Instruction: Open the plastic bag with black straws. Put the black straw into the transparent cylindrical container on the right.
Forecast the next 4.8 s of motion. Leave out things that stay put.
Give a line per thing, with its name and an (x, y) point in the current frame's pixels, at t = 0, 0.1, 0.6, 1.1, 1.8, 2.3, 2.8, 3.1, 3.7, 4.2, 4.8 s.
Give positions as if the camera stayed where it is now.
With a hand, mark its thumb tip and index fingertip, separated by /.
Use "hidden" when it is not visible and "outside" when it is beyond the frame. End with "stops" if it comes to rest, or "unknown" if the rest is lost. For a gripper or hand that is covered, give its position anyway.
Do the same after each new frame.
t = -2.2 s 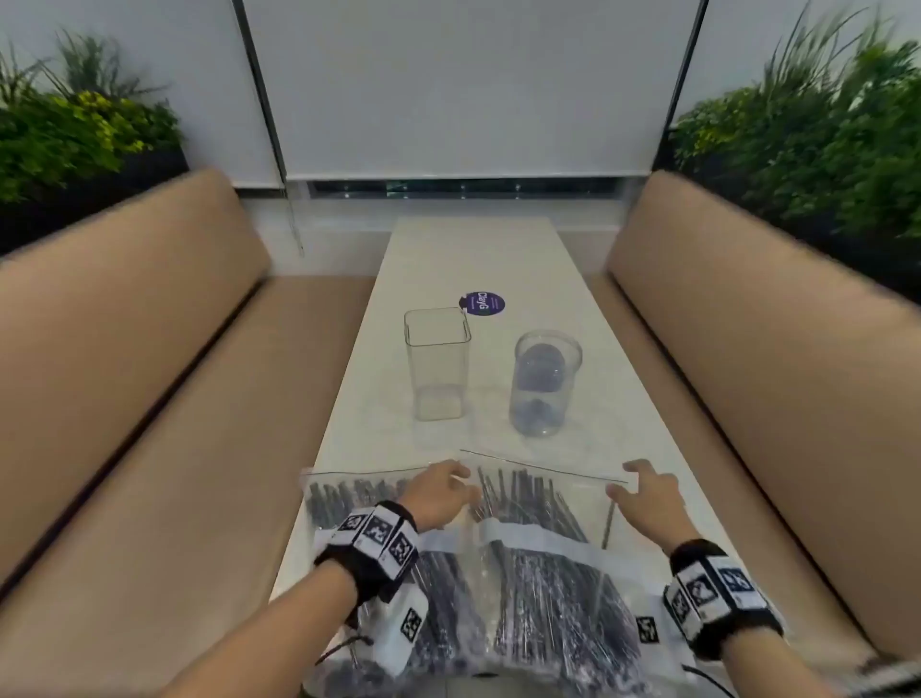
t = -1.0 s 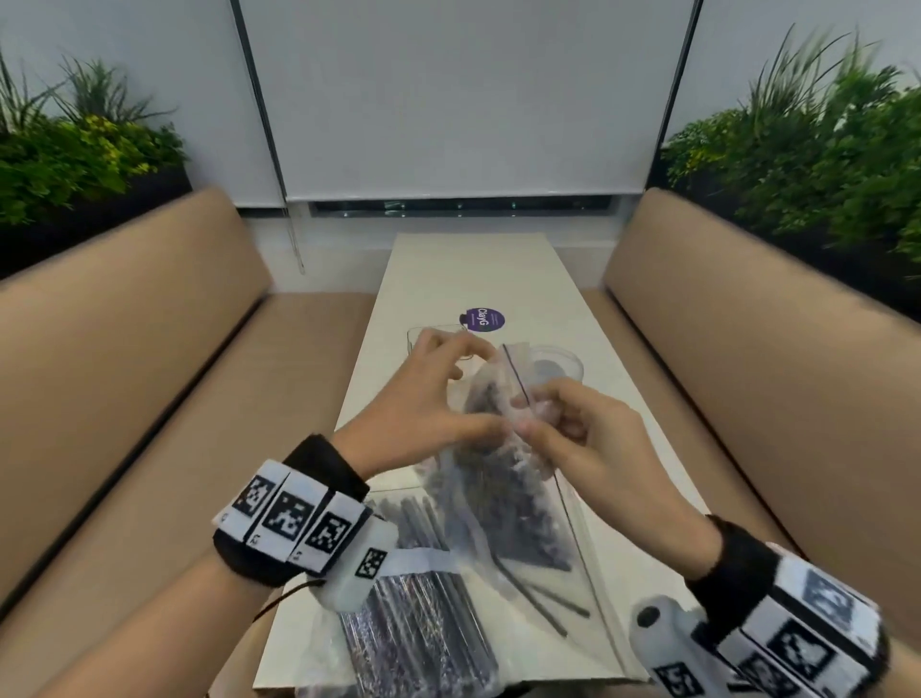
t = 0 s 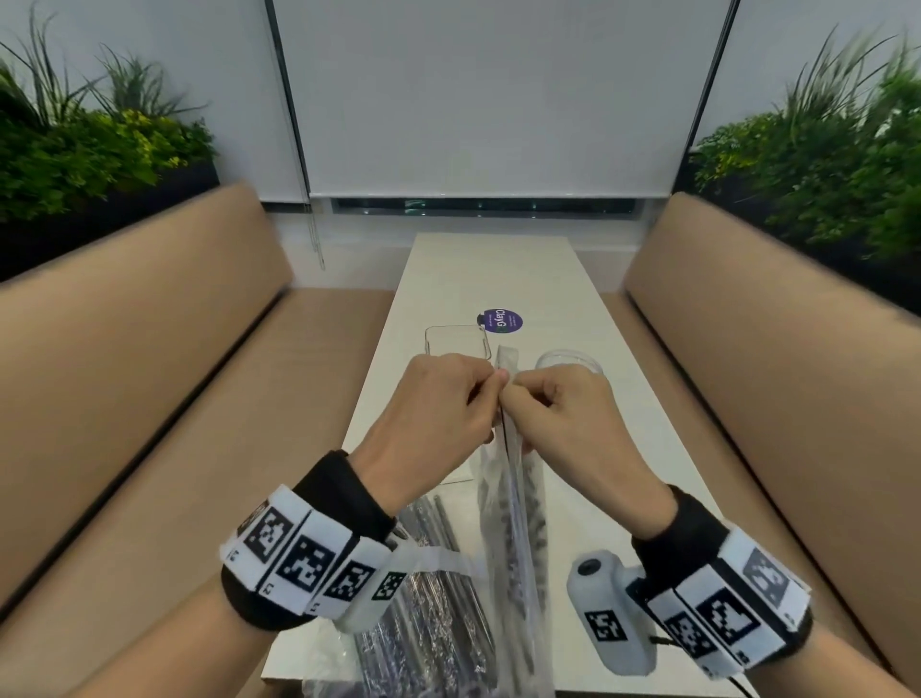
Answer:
clear zip bag of thin black straws: (514, 533) (516, 531) (519, 540) (515, 531) (497, 495) (532, 492) (528, 521) (531, 537) (505, 537) (486, 540) (519, 489)
left hand: (500, 368)/(491, 418) (499, 368)/(490, 413) (503, 398)/(498, 404) (490, 396)/(521, 386) (407, 478)/(474, 394) (384, 439)/(472, 403) (409, 479)/(488, 404) (440, 489)/(513, 405) (424, 541)/(469, 430) (480, 571)/(468, 486) (534, 474)/(507, 422)
right hand: (506, 388)/(521, 440) (506, 387)/(539, 435) (495, 371)/(519, 409) (510, 387)/(522, 374) (608, 455)/(584, 461) (615, 442)/(640, 452) (611, 495)/(606, 473) (604, 485)/(553, 477) (580, 469)/(577, 471) (524, 476)/(500, 504) (515, 440)/(516, 419)

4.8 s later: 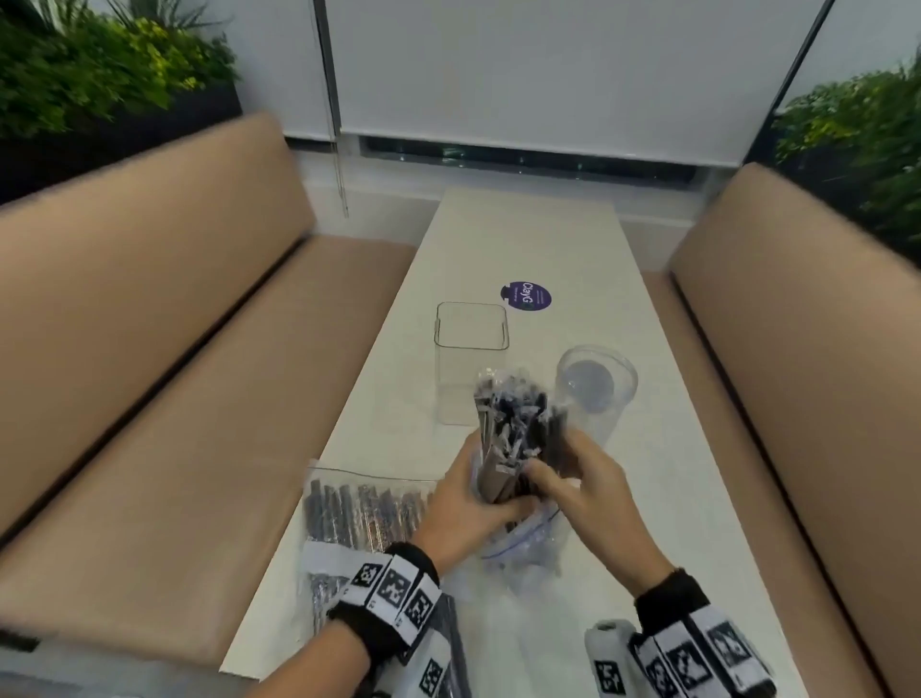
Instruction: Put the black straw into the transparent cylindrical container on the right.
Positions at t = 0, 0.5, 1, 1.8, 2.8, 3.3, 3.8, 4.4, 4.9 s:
clear zip bag of thin black straws: (521, 518) (541, 513) (516, 454) (503, 450) (491, 463) (511, 486) (526, 471) (509, 474) (504, 477)
bunch of thin black straws: (543, 439) (678, 373) (636, 390) (716, 227) (670, 379) (670, 379) (670, 379) (670, 379) hidden
bunch of thin black straws: hidden hidden hidden hidden hidden (542, 421) (565, 357) (733, 175) (609, 362)
left hand: (541, 501)/(517, 433) (557, 486)/(515, 425) (500, 472)/(486, 391) (504, 469)/(461, 395) (500, 461)/(459, 402) (519, 491)/(460, 402) (535, 502)/(475, 409) (512, 486)/(455, 408) (504, 491)/(444, 412)
right hand: (523, 461)/(528, 435) (624, 333)/(605, 340) (587, 357)/(582, 336) (674, 187)/(675, 196) (541, 429)/(550, 346) (522, 404)/(523, 392) (547, 338)/(544, 347) (754, 101)/(745, 106) (603, 319)/(605, 314)

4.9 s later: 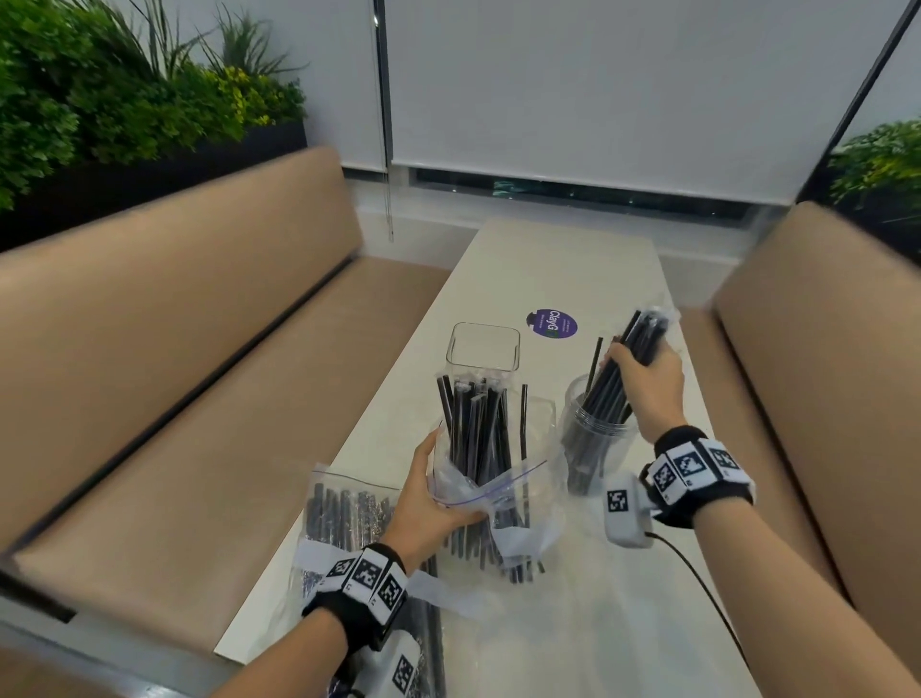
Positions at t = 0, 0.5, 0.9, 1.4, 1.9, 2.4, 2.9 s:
clear zip bag of thin black straws: (498, 496) (498, 501) (493, 514) (505, 513) (515, 512) (522, 514) (524, 512)
bunch of thin black straws: (485, 458) (487, 462) (491, 471) (527, 449) (527, 454) (524, 453) (579, 390)
left hand: (496, 510)/(446, 426) (497, 512)/(452, 427) (498, 511)/(460, 430) (504, 530)/(472, 438) (502, 508)/(485, 427) (500, 506)/(492, 428) (499, 518)/(490, 443)
right hand: (611, 347)/(614, 343) (639, 347)/(651, 325) (498, 444)/(541, 382) (517, 397)/(520, 386) (518, 418)/(517, 394) (493, 433)/(500, 427) (561, 352)/(560, 367)

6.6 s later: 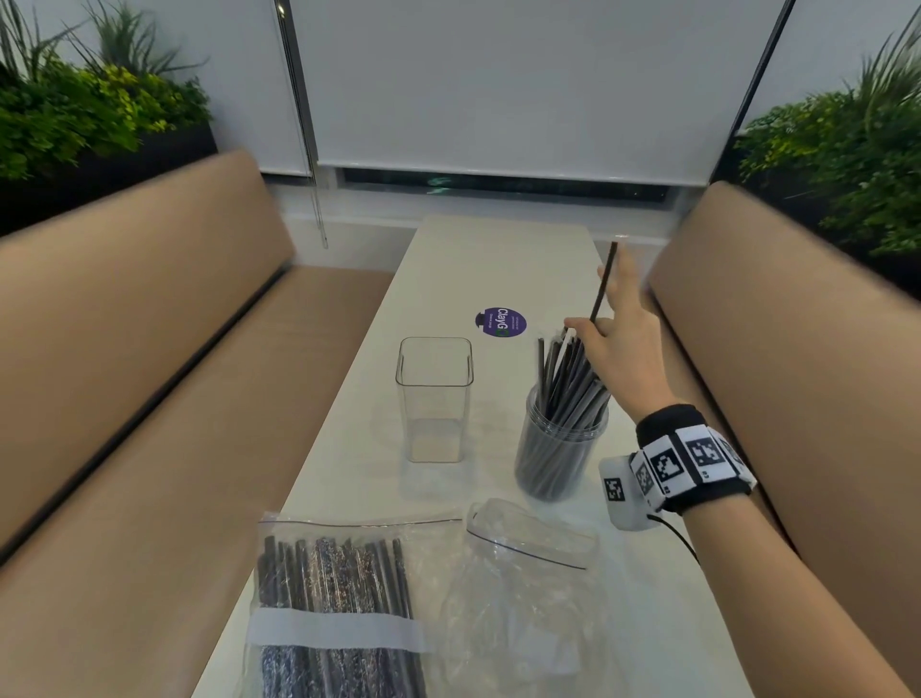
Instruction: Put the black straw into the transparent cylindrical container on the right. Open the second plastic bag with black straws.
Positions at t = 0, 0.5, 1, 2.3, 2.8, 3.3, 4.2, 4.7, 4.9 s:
clear zip bag of thin black straws: (530, 604) (530, 604) (530, 604) (530, 604) (623, 613) (627, 603) (635, 578) stops
clear zip bag of thick black straws: (343, 616) (343, 616) (343, 616) (343, 616) (381, 574) (382, 500) (378, 581) (357, 586) (343, 590)

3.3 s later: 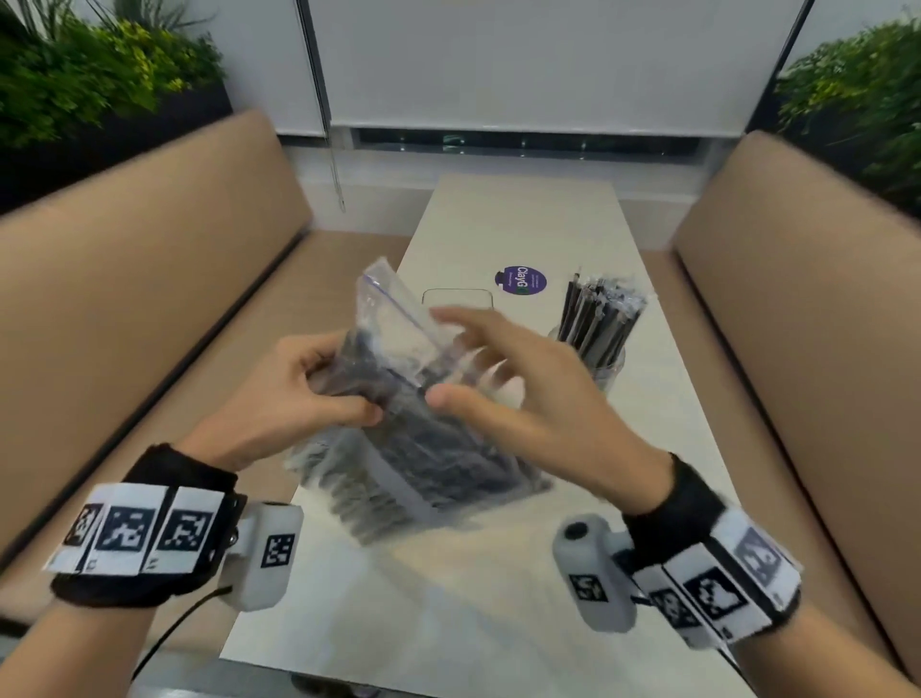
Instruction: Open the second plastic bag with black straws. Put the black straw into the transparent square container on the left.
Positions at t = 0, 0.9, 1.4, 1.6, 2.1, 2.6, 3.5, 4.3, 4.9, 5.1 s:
clear zip bag of thin black straws: (645, 531) (657, 507) stops
clear zip bag of thick black straws: (410, 432) (401, 504) (379, 508) (365, 512) (388, 507) (408, 483) (410, 504) (432, 493) (390, 499) (367, 481)
left hand: (378, 420)/(397, 379) (391, 373)/(409, 366) (376, 366)/(378, 367) (377, 383)/(380, 380) (395, 386)/(416, 340) (301, 462)/(346, 367) (407, 499)/(412, 393) (369, 448)/(379, 451) (369, 545)/(335, 377) (352, 503)/(351, 408)
right hand: (433, 382)/(435, 311) (372, 351)/(403, 384) (363, 349)/(397, 394) (379, 357)/(391, 397) (409, 367)/(427, 362) (485, 417)/(477, 410) (430, 411)/(415, 426) (460, 421)/(451, 433) (419, 446)/(425, 472) (365, 391)/(365, 401)

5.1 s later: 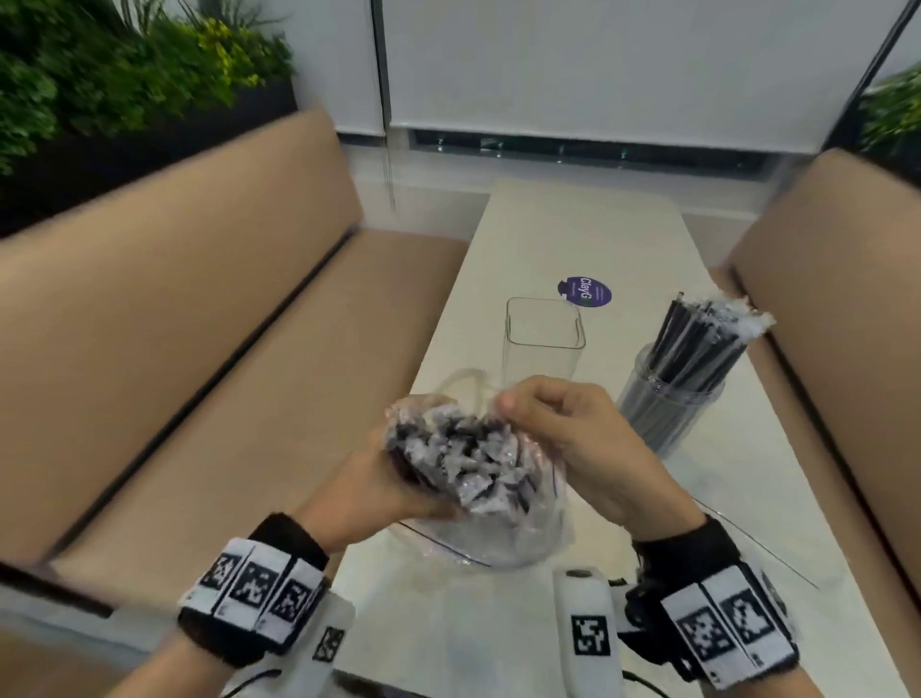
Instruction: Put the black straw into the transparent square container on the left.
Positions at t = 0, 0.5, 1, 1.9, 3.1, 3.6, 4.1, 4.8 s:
clear zip bag of thick black straws: (482, 496) (460, 475) (482, 494) (503, 476) (513, 430) (511, 434) (487, 441) (468, 456)
bunch of thick black straws: hidden hidden (535, 437) (549, 409) (553, 341) (546, 337) (637, 158) (547, 337)
left hand: (461, 517)/(457, 417) (444, 464)/(432, 435) (478, 505)/(429, 377) (510, 456)/(475, 386) (501, 412)/(483, 368) (504, 410)/(483, 370) (479, 420)/(456, 378) (458, 434)/(439, 392)
right hand: (497, 405)/(495, 415) (525, 422)/(517, 393) (501, 442)/(513, 451) (524, 383)/(527, 385) (526, 315)/(526, 305) (512, 328)/(519, 310) (625, 87)/(641, 80) (545, 259)/(617, 226)

